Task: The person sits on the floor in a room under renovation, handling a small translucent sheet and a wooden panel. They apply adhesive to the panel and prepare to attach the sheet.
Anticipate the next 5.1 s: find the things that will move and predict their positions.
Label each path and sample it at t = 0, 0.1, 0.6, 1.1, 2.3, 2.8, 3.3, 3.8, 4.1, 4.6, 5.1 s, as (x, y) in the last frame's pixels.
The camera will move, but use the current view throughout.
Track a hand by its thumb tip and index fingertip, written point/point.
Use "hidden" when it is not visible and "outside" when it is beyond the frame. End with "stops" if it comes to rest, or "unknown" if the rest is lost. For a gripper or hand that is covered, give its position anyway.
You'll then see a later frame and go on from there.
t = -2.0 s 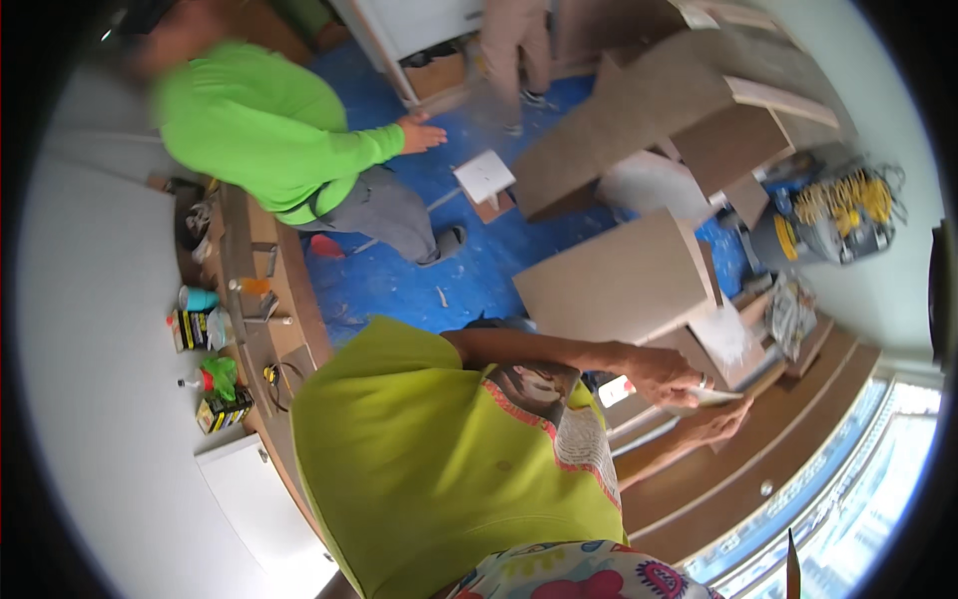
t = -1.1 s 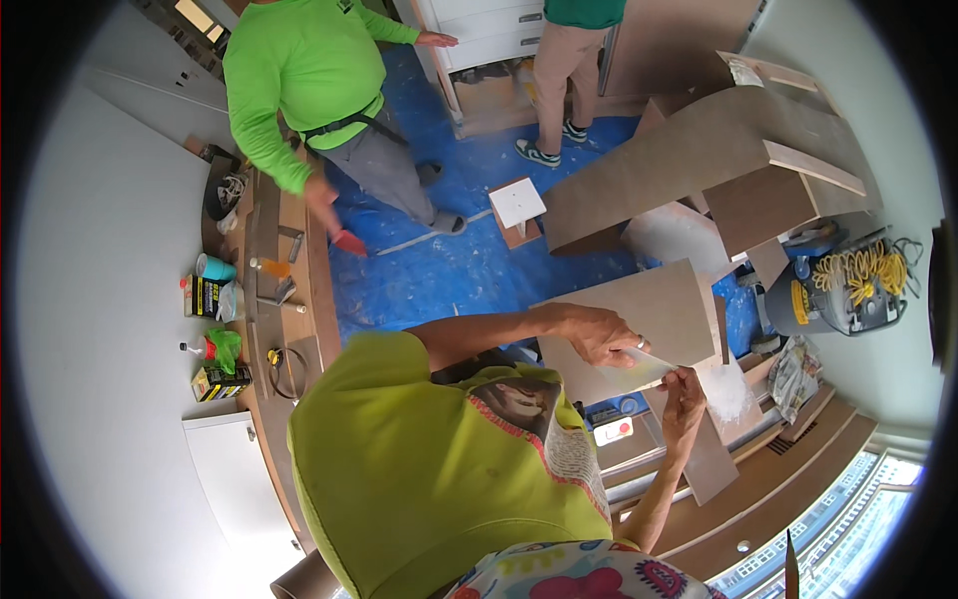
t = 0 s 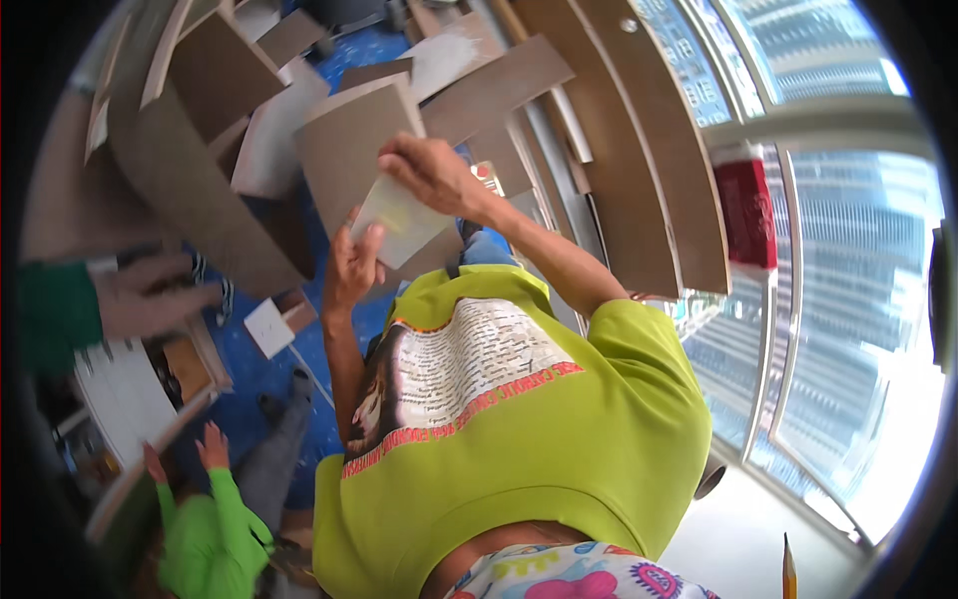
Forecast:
small translucent plastic sheet: (400, 219) (419, 216) (458, 163) (449, 176) (434, 90) (455, 106) (477, 151) (498, 140) (489, 141) (459, 142) (508, 109)
left hand: (380, 226)/(385, 215) (394, 219)/(404, 216) (426, 148)/(434, 157) (418, 153)/(417, 163) (415, 96)/(416, 94) (430, 84)/(420, 88) (442, 127)/(437, 136) (466, 115)/(458, 119) (454, 119)/(451, 126) (431, 122)/(425, 130) (496, 94)/(489, 95)
right hand: (386, 165)/(390, 161) (404, 156)/(409, 153) (475, 108)/(474, 108) (466, 135)/(480, 130) (514, 68)/(509, 58) (484, 97)/(475, 98) (496, 140)/(497, 136) (522, 123)/(519, 122) (507, 124)/(507, 122) (467, 127)/(474, 125) (471, 103)/(476, 104)

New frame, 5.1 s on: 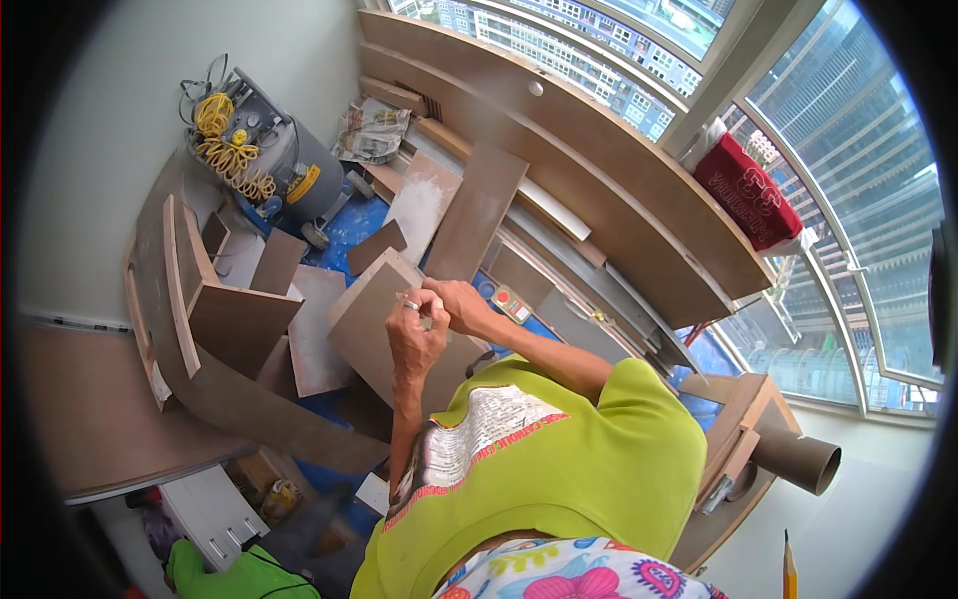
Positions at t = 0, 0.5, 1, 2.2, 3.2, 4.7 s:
small translucent plastic sheet: (454, 292) (475, 243) (464, 266) (446, 293) (463, 316) (504, 308)
left hand: (430, 299)/(426, 303) (445, 227)/(434, 213) (448, 237)/(445, 241) (432, 263)/(427, 261) (454, 276)/(451, 275) (504, 276)/(497, 277)
right hand: (426, 300)/(432, 295) (498, 228)/(492, 235) (490, 255)/(491, 253) (461, 276)/(460, 271) (469, 275)/(472, 269) (512, 267)/(512, 263)

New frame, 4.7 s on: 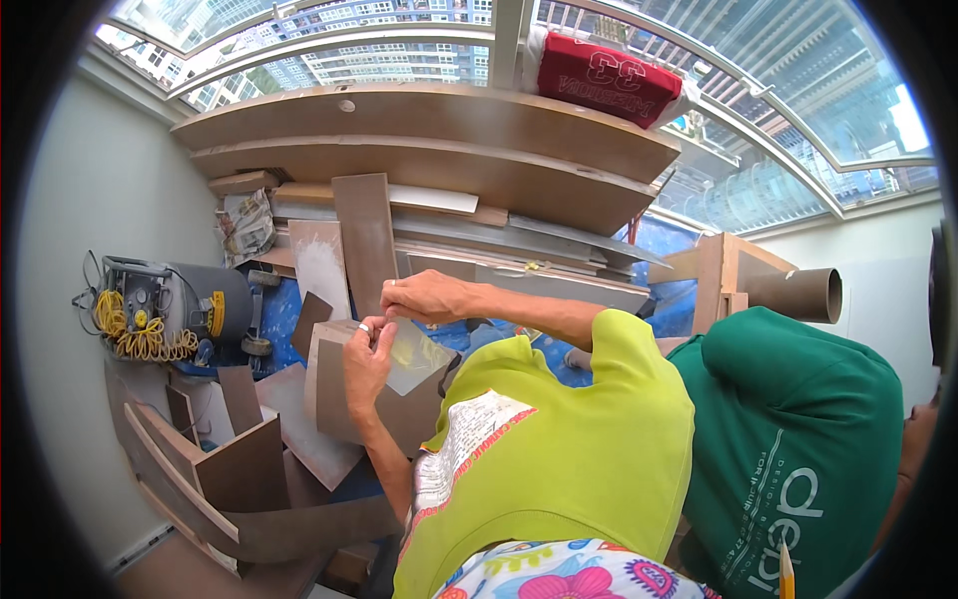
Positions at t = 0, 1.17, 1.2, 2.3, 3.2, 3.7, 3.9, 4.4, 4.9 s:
small translucent plastic sheet: (410, 355) (385, 372) (384, 365) (362, 307) (389, 383) (363, 432) (372, 459) (365, 473) (361, 457)
left hand: (392, 327)/(389, 329) (382, 345)/(379, 341) (379, 345)/(377, 341) (350, 301)/(348, 307) (382, 372)/(372, 357) (355, 430)/(341, 421) (361, 460)/(354, 456) (352, 475)/(351, 472) (358, 472)/(345, 470)
right hand: (392, 317)/(392, 310) (390, 335)/(383, 325) (385, 329)/(379, 319) (373, 254)/(382, 252) (367, 334)/(360, 341) (293, 382)/(307, 380) (258, 360)/(284, 368) (327, 438)/(318, 439) (302, 450)/(320, 445)

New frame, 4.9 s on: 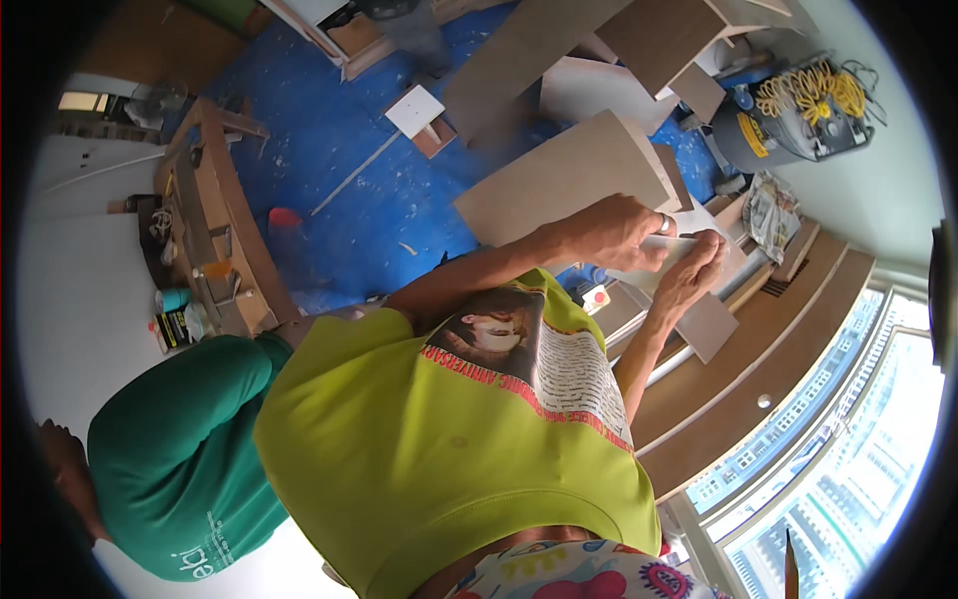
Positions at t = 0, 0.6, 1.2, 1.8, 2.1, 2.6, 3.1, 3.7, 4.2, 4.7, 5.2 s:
small translucent plastic sheet: (656, 265) (637, 237) (543, 232) (543, 159) (578, 170) (589, 172) (619, 195) (647, 233) (678, 261) (701, 257) (703, 286)
left hand: (656, 257)/(660, 235) (633, 229)/(636, 212) (553, 229)/(561, 217) (542, 144)/(545, 140) (574, 156)/(577, 150) (593, 160)/(590, 152) (622, 179)/(618, 175) (658, 214)/(647, 212) (691, 243)/(682, 243) (703, 236)/(695, 236) (682, 275)/(695, 258)
right hand: (715, 237)/(693, 240) (684, 225)/(677, 222) (605, 235)/(600, 233) (738, 205)/(720, 208) (665, 198)/(679, 186) (605, 158)/(605, 153) (636, 184)/(637, 174) (653, 240)/(661, 221) (690, 255)/(684, 256) (719, 290)/(712, 278) (709, 293)/(718, 298)

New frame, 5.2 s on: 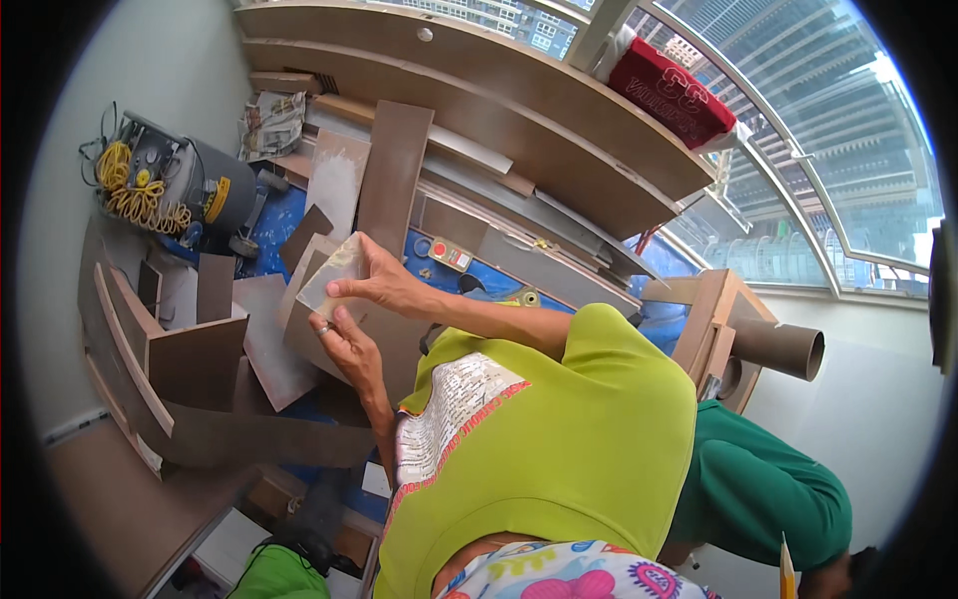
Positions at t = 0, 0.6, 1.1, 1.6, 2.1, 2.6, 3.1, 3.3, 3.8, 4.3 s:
small translucent plastic sheet: (334, 277) (359, 219) (428, 233) (483, 336) (515, 347) (590, 278) (569, 281) (549, 291) (502, 299) (492, 297)
left hand: (339, 308)/(320, 296) (358, 260)/(350, 238) (413, 260)/(414, 236) (458, 360)/(465, 335) (495, 367)/(491, 337) (574, 310)/(575, 292) (560, 307)/(554, 287) (546, 315)/(543, 295) (495, 325)/(496, 303) (487, 318)/(482, 288)
right hand: (331, 288)/(335, 241) (368, 235)/(366, 194) (472, 200)/(477, 165) (674, 279)/(693, 245) (523, 374)/(539, 310) (612, 272)/(611, 262) (584, 285)/(598, 250) (567, 277)/(569, 256) (516, 306)/(532, 267) (514, 307)/(519, 261)

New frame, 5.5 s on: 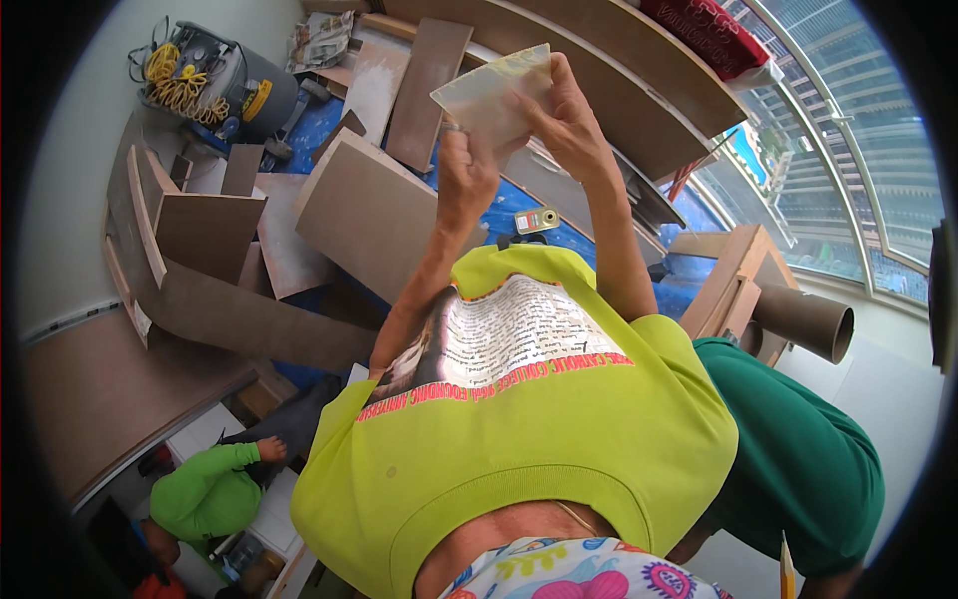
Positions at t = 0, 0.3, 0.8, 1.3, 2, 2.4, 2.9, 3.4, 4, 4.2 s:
small translucent plastic sheet: (493, 99) (496, 100) (504, 102) (491, 105) (499, 95) (501, 98) (502, 101) (485, 95) (490, 91) (462, 81)
left hand: (490, 120)/(492, 96) (492, 124)/(489, 99) (503, 137)/(500, 116) (493, 128)/(492, 105) (489, 126)/(487, 104) (500, 124)/(502, 106) (495, 131)/(484, 109) (484, 118)/(478, 101) (480, 110)/(479, 97) (457, 103)/(455, 92)
right hand: (504, 98)/(521, 71) (501, 109)/(528, 73) (504, 79)/(534, 87) (492, 101)/(522, 81) (507, 91)/(528, 85) (543, 66)/(541, 80) (516, 90)/(528, 85) (518, 96)/(518, 91) (536, 86)/(540, 84) (580, 90)/(593, 82)

